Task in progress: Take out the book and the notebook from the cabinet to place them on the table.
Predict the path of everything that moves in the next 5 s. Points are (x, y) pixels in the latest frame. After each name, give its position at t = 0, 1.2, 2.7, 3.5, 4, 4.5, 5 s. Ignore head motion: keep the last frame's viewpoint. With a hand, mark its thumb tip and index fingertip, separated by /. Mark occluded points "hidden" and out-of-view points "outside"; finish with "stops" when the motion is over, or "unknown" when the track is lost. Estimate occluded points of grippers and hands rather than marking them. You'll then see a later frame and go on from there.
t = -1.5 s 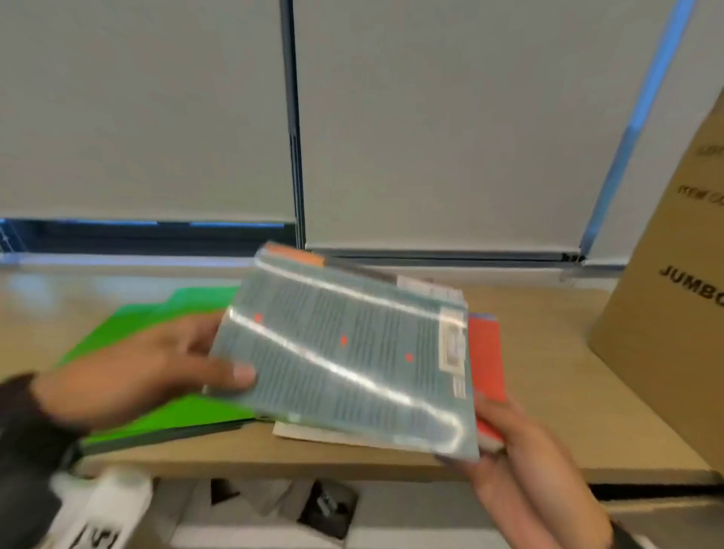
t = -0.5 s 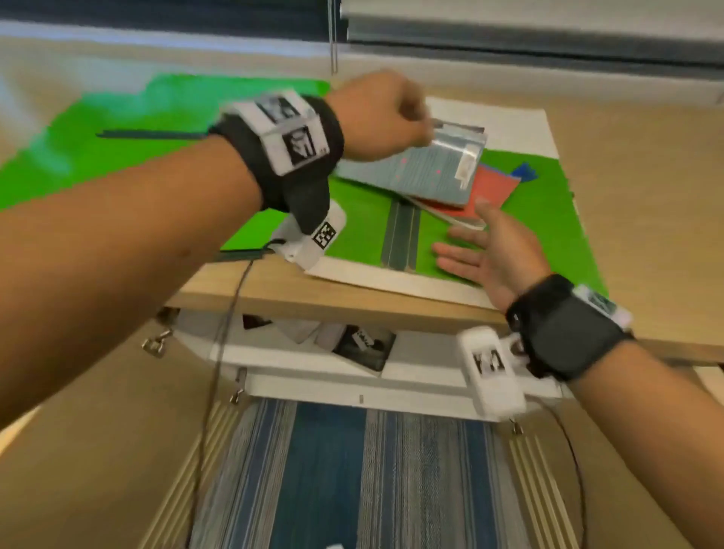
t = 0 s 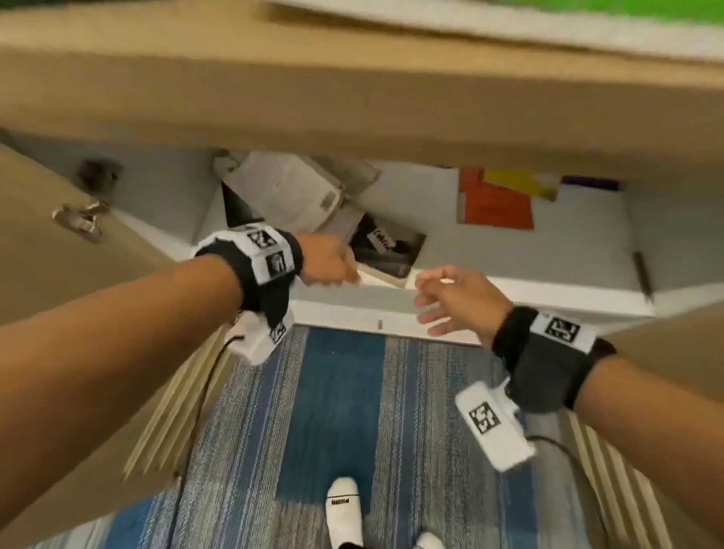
white Unfinished Business book: (283, 190) (321, 203) hidden outside hidden hidden hidden
black-and-white paperback: (382, 245) (372, 245) outside hidden hidden hidden hidden
left hand: (362, 290)/(354, 295) (333, 178)/(344, 170) unknown
right hand: (416, 284)/(414, 287) (373, 268)/(414, 239) outside (480, 225)/(473, 231) (370, 263)/(387, 240) (293, 171)/(302, 135) (292, 162)/(292, 122)

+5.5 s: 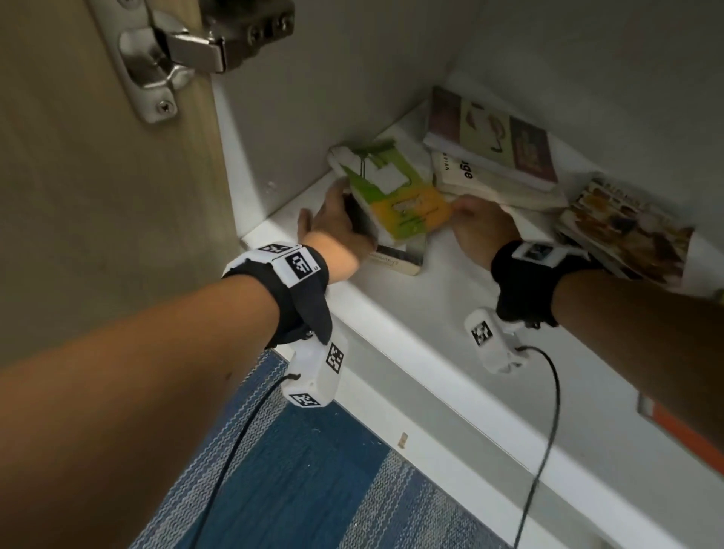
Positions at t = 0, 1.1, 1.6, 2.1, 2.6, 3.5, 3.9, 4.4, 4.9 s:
green Tennis book with dark paperback: (393, 190) (399, 237) (399, 237) (398, 237) (398, 238) (393, 242) (371, 321) (374, 501) hidden
maroon and cream book: (490, 136) (492, 133) (500, 144) (530, 162) (527, 161) (534, 196) (541, 244) (593, 396) hidden
The Power of Language book: (481, 183) (481, 183) (475, 185) (494, 200) (489, 197) (508, 254) (508, 313) outside outside
left hand: (371, 235)/(352, 181) (397, 242)/(370, 217) (390, 238)/(366, 203) (389, 239)/(365, 205) (389, 240)/(362, 204) (393, 248)/(365, 221) (372, 325)/(331, 291) (387, 543)/(367, 486) unknown
right hand: (452, 212)/(441, 216) (434, 178)/(479, 134) (483, 205)/(508, 162) (575, 177)/(569, 191) (514, 173)/(533, 180) (526, 222)/(525, 232) (535, 281)/(532, 290) (588, 462)/(596, 462) unknown

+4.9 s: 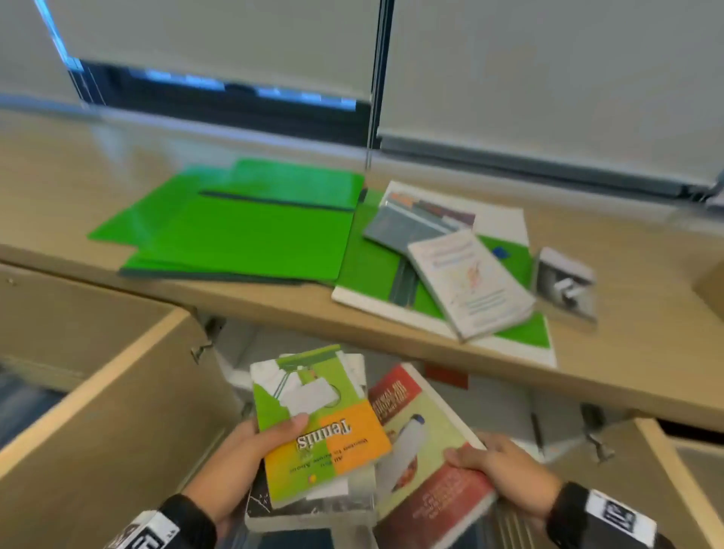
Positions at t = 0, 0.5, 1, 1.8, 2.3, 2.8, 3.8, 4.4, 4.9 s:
green Tennis book with dark paperback: (317, 421) (365, 97) (295, 204) (241, 205) stops
maroon and cream book: (419, 458) (615, 107) (366, 190) (272, 235) stops
The Power of Language book: (363, 382) (368, 320) (374, 247) (359, 233) stops
Kitchen Secrets book with black Wiley book: (349, 311) (349, 311) (349, 311) (349, 311) (349, 311) (349, 311) (386, 316) (377, 314) (321, 362)
left hand: (305, 431)/(318, 420) (354, 53)/(366, 84) (278, 177)/(265, 177) (322, 299)/(323, 296) (321, 398)/(318, 390) (335, 442)/(326, 415) (378, 408)/(368, 383) (380, 410)/(370, 385) (311, 405)/(292, 410)
right hand: (432, 460)/(431, 455) (717, 112)/(655, 140) (394, 188)/(394, 196) (363, 322)/(359, 318) (376, 404)/(381, 397) (409, 385)/(426, 369) (402, 312)/(411, 311) (394, 319)/(409, 307) (350, 363)/(348, 343)

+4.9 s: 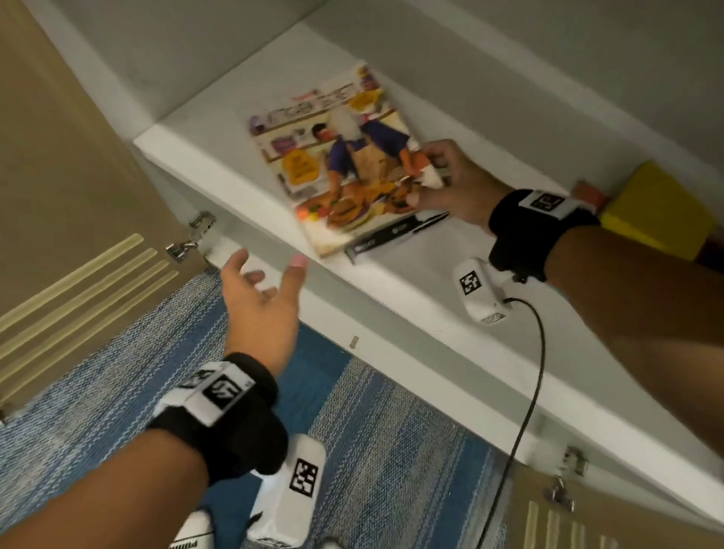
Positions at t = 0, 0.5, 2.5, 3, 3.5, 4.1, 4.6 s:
Kitchen Secrets book with black Wiley book: (345, 162) (270, 267) hidden hidden hidden hidden hidden
left hand: (296, 254)/(256, 249) (296, 300)/(306, 295) unknown
right hand: (406, 200)/(417, 158) (462, 243)/(491, 205) unknown

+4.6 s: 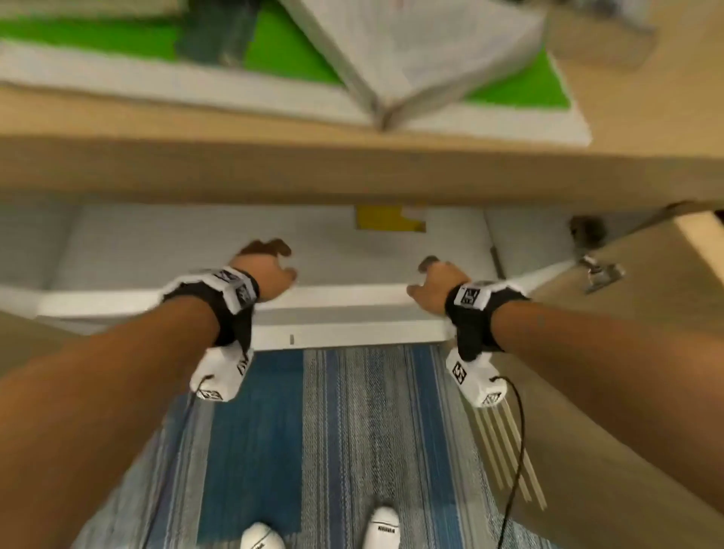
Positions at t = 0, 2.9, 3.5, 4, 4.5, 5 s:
yellow notebook: (387, 217) (295, 252) (287, 244) (332, 208) (383, 243) (376, 215)
pink spiral notebook: hidden (380, 168) (349, 200) (373, 191) (373, 191) (399, 186)
dark blue spiral notebook: hidden (417, 174) (400, 214) (393, 221) (417, 249) (417, 249)
left hand: (297, 271)/(289, 254) (316, 264)/(289, 215) (271, 242)/(258, 233) (311, 179)/(308, 170) (368, 235)/(347, 220) (367, 204)/(342, 185)
right hand: (409, 285)/(423, 269) (383, 200)/(378, 174) (367, 252)/(351, 218) (384, 261)/(352, 247) (373, 341)/(352, 316) (368, 339)/(345, 295)

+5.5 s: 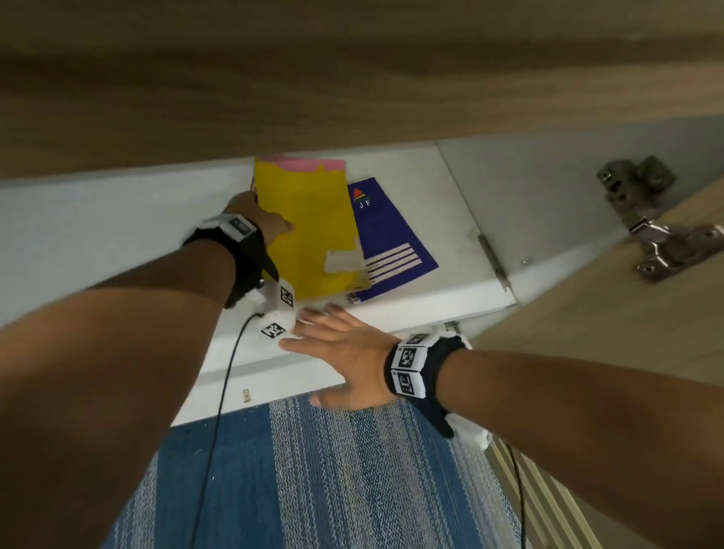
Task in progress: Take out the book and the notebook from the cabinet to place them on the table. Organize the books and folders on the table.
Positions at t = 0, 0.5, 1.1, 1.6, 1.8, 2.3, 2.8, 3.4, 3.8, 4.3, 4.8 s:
yellow notebook: (309, 230) (300, 268) (318, 488) outside hidden outside outside outside stops
pink spiral notebook: (305, 165) (264, 201) hidden hidden hidden hidden hidden hidden hidden hidden hidden
dark blue spiral notebook: (387, 238) (344, 246) (361, 548) hidden hidden hidden hidden hidden hidden hidden hidden
left hand: (294, 219)/(263, 202) (283, 267)/(251, 252) outside/(258, 505) unknown
right hand: (312, 396)/(287, 338) (344, 257)/(369, 267) (329, 479)/(360, 443) unknown

